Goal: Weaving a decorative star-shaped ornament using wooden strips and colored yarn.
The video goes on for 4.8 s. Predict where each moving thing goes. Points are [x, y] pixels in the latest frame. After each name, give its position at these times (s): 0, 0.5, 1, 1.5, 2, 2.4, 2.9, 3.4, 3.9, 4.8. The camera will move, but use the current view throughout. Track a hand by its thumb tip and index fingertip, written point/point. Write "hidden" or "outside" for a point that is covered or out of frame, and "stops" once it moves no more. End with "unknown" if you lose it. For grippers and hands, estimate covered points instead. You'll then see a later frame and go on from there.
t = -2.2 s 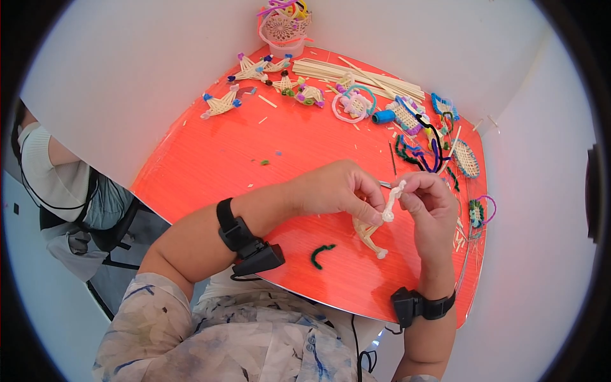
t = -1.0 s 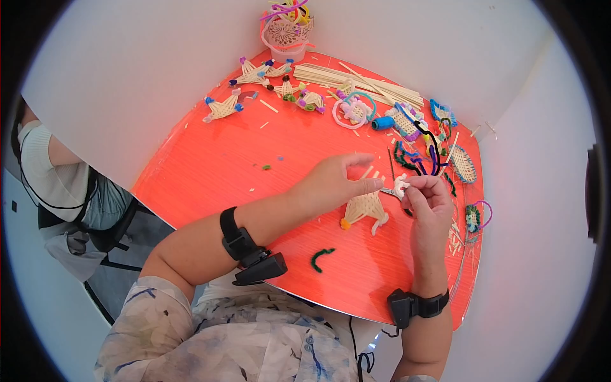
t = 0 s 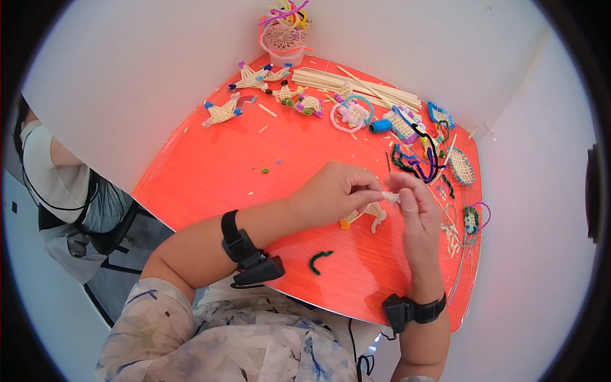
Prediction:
white pipe cleaner: [390, 197] [387, 195] [395, 192] [397, 193] [390, 186] [380, 181] [372, 175] [374, 173] [382, 166] [399, 174]
left hand: [378, 197]/[378, 202] [376, 192]/[375, 200] [377, 183]/[376, 202] [376, 183]/[363, 206] [364, 171]/[363, 183] [351, 156]/[354, 166] [353, 151]/[358, 155] [347, 150]/[349, 158] [340, 137]/[343, 147] [369, 168]/[372, 153]
right hand: [402, 191]/[397, 182] [397, 198]/[399, 191] [409, 194]/[413, 190] [416, 196]/[421, 191] [409, 194]/[422, 199] [405, 201]/[412, 204] [389, 198]/[388, 191] [395, 194]/[402, 192] [411, 190]/[416, 186] [431, 185]/[430, 183]

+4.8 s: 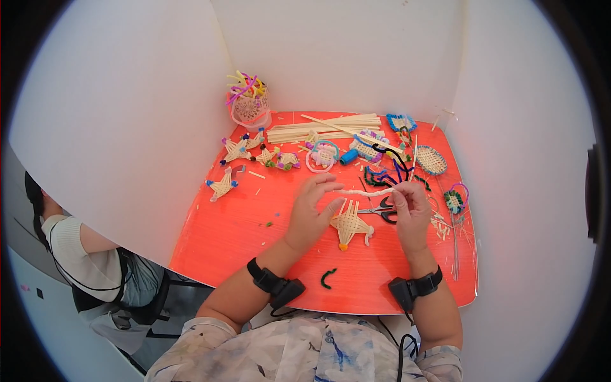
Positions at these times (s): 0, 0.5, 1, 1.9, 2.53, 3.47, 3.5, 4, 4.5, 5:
white pipe cleaner: [368, 194] [361, 210] [361, 210] [363, 211] [362, 212] [381, 213] [381, 214] [380, 213] [380, 210] [385, 207]
left hand: [342, 198]/[341, 186] [351, 212]/[349, 208] [348, 213]/[348, 208] [350, 213]/[347, 211] [351, 218]/[351, 222] [346, 220]/[340, 207] [345, 220]/[339, 208] [350, 221]/[350, 214] [354, 223]/[351, 221] [356, 222]/[352, 218]
right hand: [396, 192]/[395, 191] [374, 212]/[374, 209] [371, 209]/[368, 207] [371, 212]/[372, 202] [372, 213]/[371, 211] [375, 220]/[378, 221] [373, 224]/[376, 227] [367, 225]/[367, 225] [368, 222]/[367, 224] [367, 216]/[369, 220]

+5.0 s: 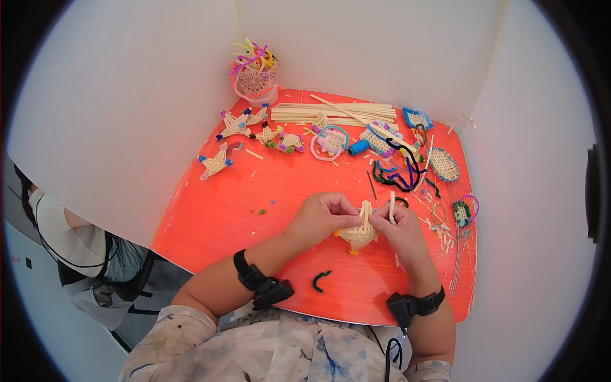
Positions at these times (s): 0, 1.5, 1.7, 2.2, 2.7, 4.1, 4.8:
woven wooden star with orange and white tips: [359, 233] [353, 232] [356, 231] [352, 229] [354, 235] [353, 212] [344, 203]
white pipe cleaner: [392, 209] [385, 217] [387, 216] [383, 218] [399, 208] [398, 207] [408, 199]
left hand: [359, 221]/[355, 216] [360, 220]/[356, 212] [360, 219]/[357, 217] [357, 218]/[354, 214] [363, 224]/[357, 220] [350, 196]/[352, 198] [332, 182]/[337, 185]
right hand: [372, 217]/[373, 221] [369, 224]/[370, 221] [371, 224]/[374, 221] [370, 220]/[369, 218] [371, 216]/[370, 216] [371, 213]/[374, 213] [389, 198]/[382, 203]

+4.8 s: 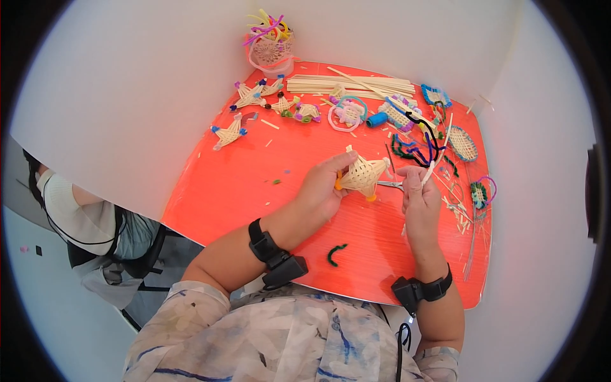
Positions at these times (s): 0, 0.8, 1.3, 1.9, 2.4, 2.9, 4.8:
woven wooden star with orange and white tips: [362, 175] [376, 194] [378, 211] [377, 212] [382, 210] [376, 202] [374, 209]
white pipe cleaner: [428, 174] [431, 167] [419, 185] [421, 178] [422, 180] [414, 169] [397, 175]
left hand: [350, 152]/[354, 156] [377, 180]/[374, 178] [382, 204]/[377, 201] [387, 196]/[388, 199] [387, 201]/[387, 198] [378, 186]/[378, 187] [378, 197]/[373, 195]
right hand: [408, 172]/[401, 177] [413, 179]/[410, 172] [391, 196]/[390, 191] [395, 189]/[398, 194] [395, 188]/[395, 193] [412, 179]/[404, 181] [401, 184]/[398, 182]

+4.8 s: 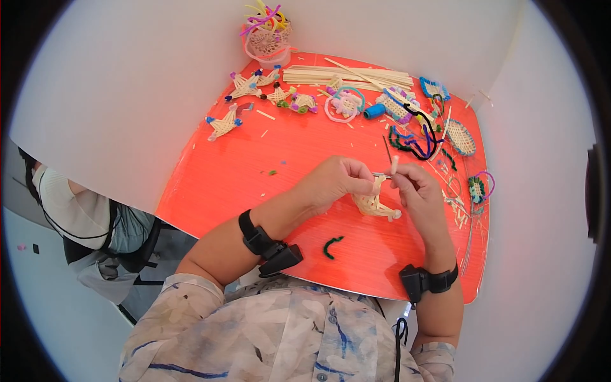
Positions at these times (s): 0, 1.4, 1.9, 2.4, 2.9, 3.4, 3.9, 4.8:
left hand: [375, 189]/[370, 187] [376, 179]/[377, 179] [376, 179]/[378, 178] [376, 180]/[376, 179] [376, 179]/[379, 178] [375, 175]/[377, 174] [377, 178]/[378, 177] [377, 187]/[378, 185]
right hand: [398, 176]/[395, 174] [386, 184]/[384, 184] [384, 181]/[387, 185] [388, 183]/[391, 187] [388, 182]/[385, 182] [387, 181]/[384, 177] [386, 182]/[387, 183] [385, 190]/[389, 193]

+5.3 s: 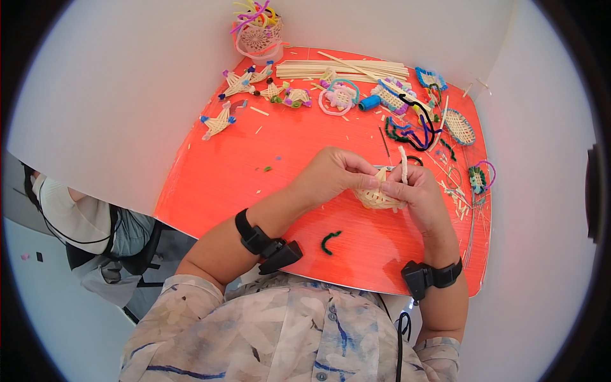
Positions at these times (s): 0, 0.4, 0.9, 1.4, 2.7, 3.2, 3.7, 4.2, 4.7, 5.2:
woven wooden star with orange and white tips: [377, 195] [375, 197] [373, 195] [372, 190] [371, 192] [370, 188] [375, 192] [377, 191] [375, 189] [371, 184]
white pipe cleaner: [404, 167] [403, 172] [406, 167] [404, 166] [392, 170] [401, 165] [410, 164] [413, 162] [410, 153] [390, 148]
left hand: [373, 183]/[376, 179] [373, 185]/[377, 180] [373, 182]/[376, 178] [374, 174]/[377, 167] [372, 183]/[370, 177] [373, 177]/[369, 172] [381, 183]/[381, 180] [383, 181]/[384, 179] [378, 177]/[378, 178] [374, 168]/[375, 172]
right hand: [384, 183]/[388, 187] [379, 190]/[383, 190] [379, 186]/[381, 187] [382, 180]/[382, 180] [380, 186]/[382, 186] [383, 179]/[382, 177] [383, 173]/[387, 173] [387, 169]/[389, 171] [397, 168]/[393, 164] [398, 166]/[394, 156]

